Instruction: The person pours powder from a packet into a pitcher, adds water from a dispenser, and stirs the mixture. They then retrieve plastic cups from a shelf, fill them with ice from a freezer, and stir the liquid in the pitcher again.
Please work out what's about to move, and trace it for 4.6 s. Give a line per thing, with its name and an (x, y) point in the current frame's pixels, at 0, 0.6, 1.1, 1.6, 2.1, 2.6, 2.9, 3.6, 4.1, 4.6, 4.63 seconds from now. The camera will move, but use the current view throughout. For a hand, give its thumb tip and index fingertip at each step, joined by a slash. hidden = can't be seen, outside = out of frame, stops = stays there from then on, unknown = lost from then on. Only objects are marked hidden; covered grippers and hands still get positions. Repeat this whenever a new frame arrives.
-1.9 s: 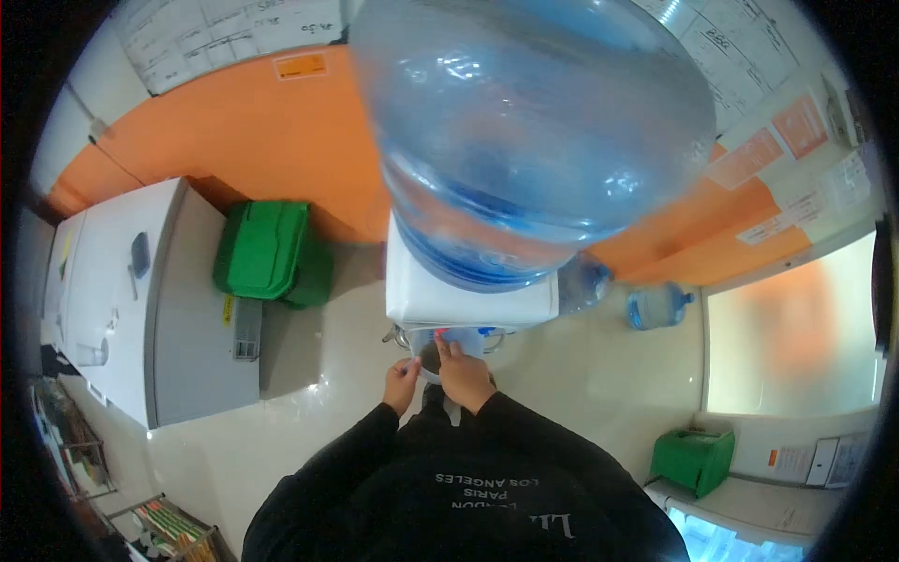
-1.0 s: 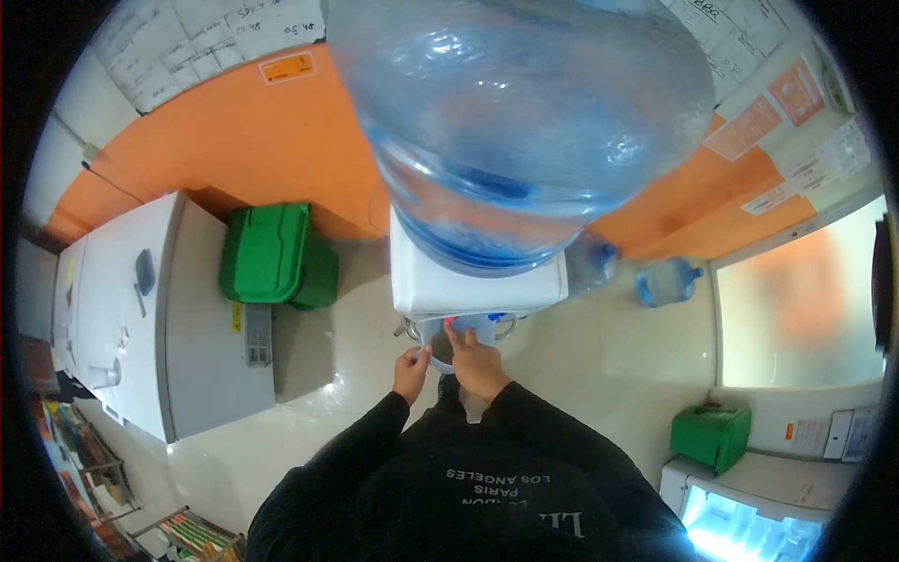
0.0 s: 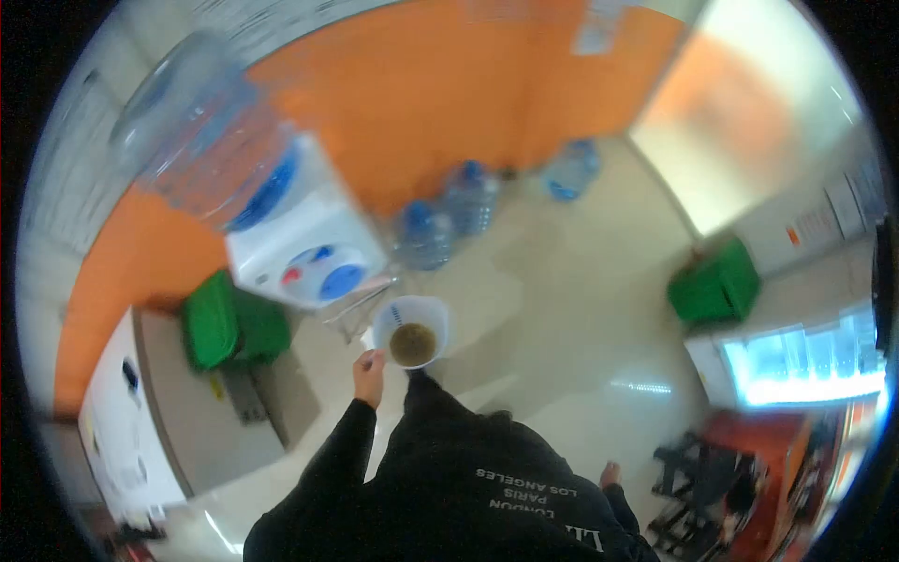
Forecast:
translucent plastic measuring pitcher: (412, 332) (666, 323) (752, 289) (771, 294) (758, 309) (759, 322) (716, 317) (743, 323) (781, 330) (776, 361) (775, 362)
glass refrigerator door: (801, 361) (801, 361) (831, 362) (835, 371) (799, 464) (826, 446) stops
long black spoon: hidden hidden hidden hidden hidden hidden hidden (743, 349) (800, 347) (780, 362) (778, 365)
left hand: (378, 354)/(382, 360) (643, 317)/(637, 329) (748, 280)/(739, 287) (770, 283)/(765, 289) (756, 296)/(751, 302) (763, 311)/(757, 318) (712, 322)/(723, 306) (748, 314)/(742, 319) (778, 327)/(773, 333) (770, 359)/(763, 366) (769, 361)/(761, 368)
right hand: (598, 468)/(602, 462) (719, 427)/(718, 423) (820, 328)/(820, 334) (823, 351)/(820, 347) (710, 474)/(708, 476) (729, 389)/(730, 390) (741, 346)/(740, 346) (742, 358)/(741, 358) (810, 354)/(807, 356) (784, 371)/(784, 370) (782, 374)/(782, 373)

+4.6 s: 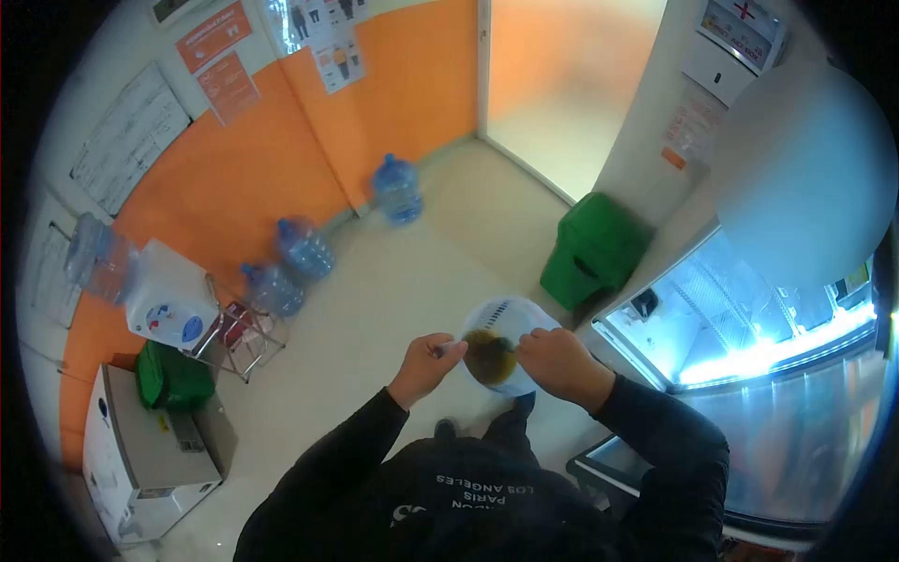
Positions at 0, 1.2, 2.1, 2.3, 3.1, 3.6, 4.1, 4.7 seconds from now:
translucent plastic measuring pitcher: (504, 346) (532, 411) (616, 449) (629, 453) (650, 462) (657, 456) (596, 435) (402, 437)
long black spoon: (508, 350) (523, 430) (617, 457) (628, 473) (653, 471) (656, 459) (594, 434) (409, 449)
left hand: (465, 345)/(457, 359) (490, 415)/(483, 427) (578, 442)/(569, 450) (596, 446)/(582, 456) (626, 452)/(614, 457) (631, 445)/(615, 449) (561, 435)/(546, 439) (373, 463)/(382, 476)
right hand: (534, 364)/(534, 361) (550, 437)/(551, 438) (633, 472)/(632, 471) (645, 480)/(643, 481) (663, 490)/(665, 484) (668, 481)/(668, 474) (619, 440)/(618, 438) (438, 438)/(433, 437)

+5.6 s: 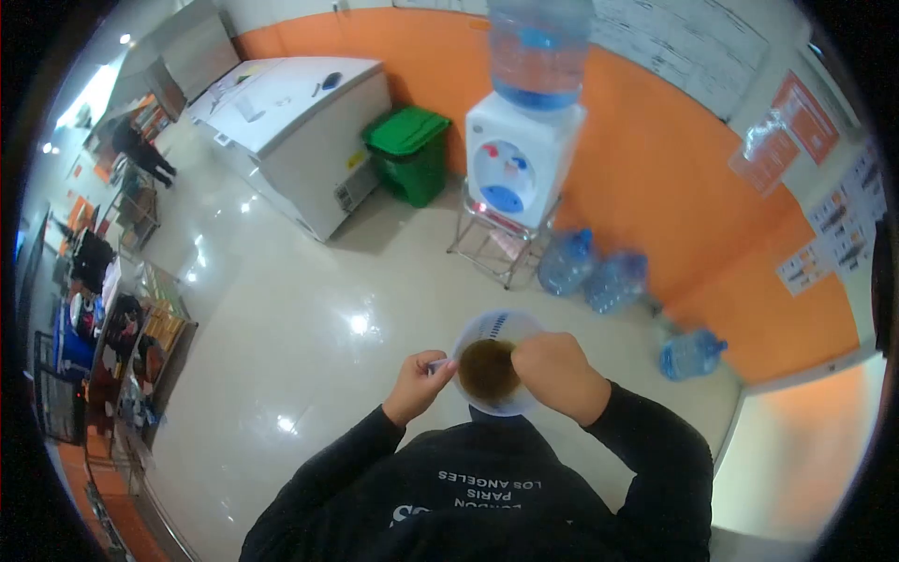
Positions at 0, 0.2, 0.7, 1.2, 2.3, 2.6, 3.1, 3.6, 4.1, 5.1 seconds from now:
translucent plastic measuring pitcher: (499, 364) (499, 293) (460, 182) (444, 142) (461, 142) (464, 143) (473, 150) (481, 152) (488, 155) (490, 163)
long black spoon: (506, 365) (495, 290) (462, 182) (442, 142) (459, 146) (463, 146) (465, 153) (480, 155) (479, 160) (482, 167)
left hand: (456, 362)/(449, 378) (458, 298)/(453, 315) (428, 184)/(424, 198) (419, 143)/(410, 155) (434, 140)/(424, 151) (439, 141)/(428, 152) (449, 146)/(442, 156) (456, 150)/(449, 160) (463, 153)/(454, 163) (466, 162)/(458, 170)
right hand: (526, 369)/(525, 368) (518, 292)/(516, 292) (481, 180)/(481, 180) (455, 143)/(454, 143) (472, 147)/(471, 149) (477, 148)/(474, 148) (479, 156)/(478, 157) (490, 159)/(489, 160) (490, 164)/(491, 167) (495, 169)/(494, 173)

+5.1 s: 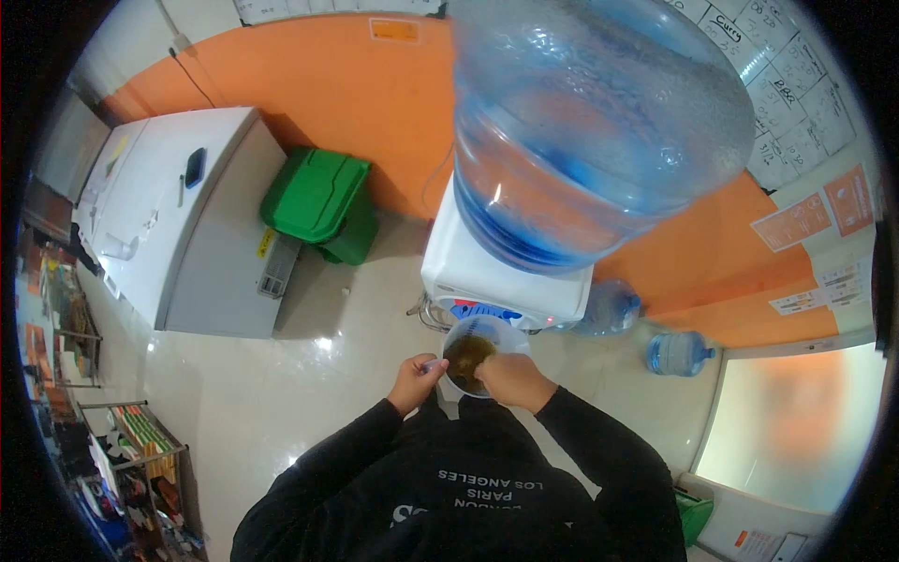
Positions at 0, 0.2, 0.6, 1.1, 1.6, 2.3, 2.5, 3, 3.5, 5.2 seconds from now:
translucent plastic measuring pitcher: (480, 355) (482, 353) (486, 352) (491, 349) (486, 339) (488, 339) (488, 339) (487, 339) (487, 339) (476, 316)
long black spoon: (472, 370) (484, 358) (487, 361) (483, 355) (498, 340) (493, 345) (491, 345) (491, 337) (492, 335) hidden
left hand: (445, 363)/(437, 379) (447, 359)/(439, 376) (456, 357)/(450, 372) (466, 352)/(461, 360) (464, 343)/(457, 354) (470, 339)/(465, 350) (469, 338)/(465, 350) (468, 338)/(465, 351) (467, 337)/(462, 349) (471, 333)/(469, 337)
right hand: (493, 375)/(492, 377) (501, 366)/(500, 366) (501, 369)/(503, 369) (497, 357)/(498, 360) (512, 351)/(515, 338) (507, 352)/(503, 317) (506, 352)/(505, 318) (508, 348)/(509, 317) (509, 350)/(509, 315) (503, 351)/(506, 336)

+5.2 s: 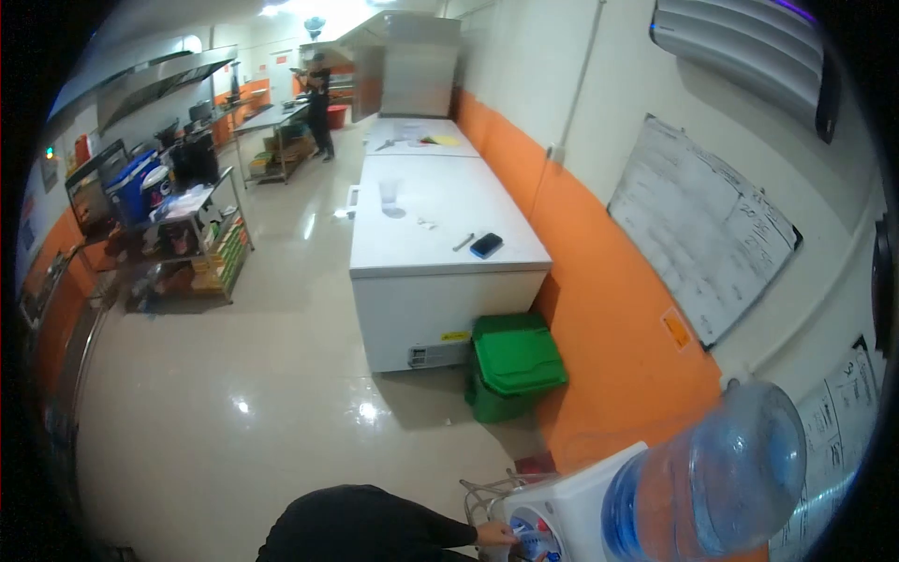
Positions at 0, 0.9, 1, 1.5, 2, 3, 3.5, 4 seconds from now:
translucent plastic measuring pitcher: (531, 535) (519, 552) stops
right hand: outside/(529, 561) outside/(549, 554) stops

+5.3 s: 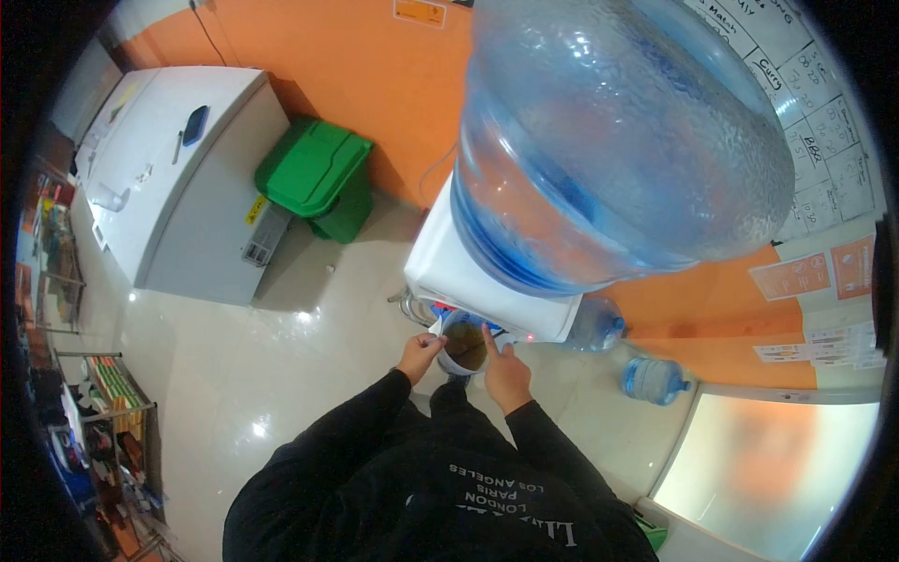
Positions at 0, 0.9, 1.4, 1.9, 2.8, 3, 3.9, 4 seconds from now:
right hand: (497, 365)/(486, 327) (495, 364)/(485, 326) (495, 364)/(485, 326) (497, 364)/(487, 329) (499, 368)/(487, 329) (500, 366)/(488, 329) (494, 361)/(485, 341) (494, 358)/(492, 344)

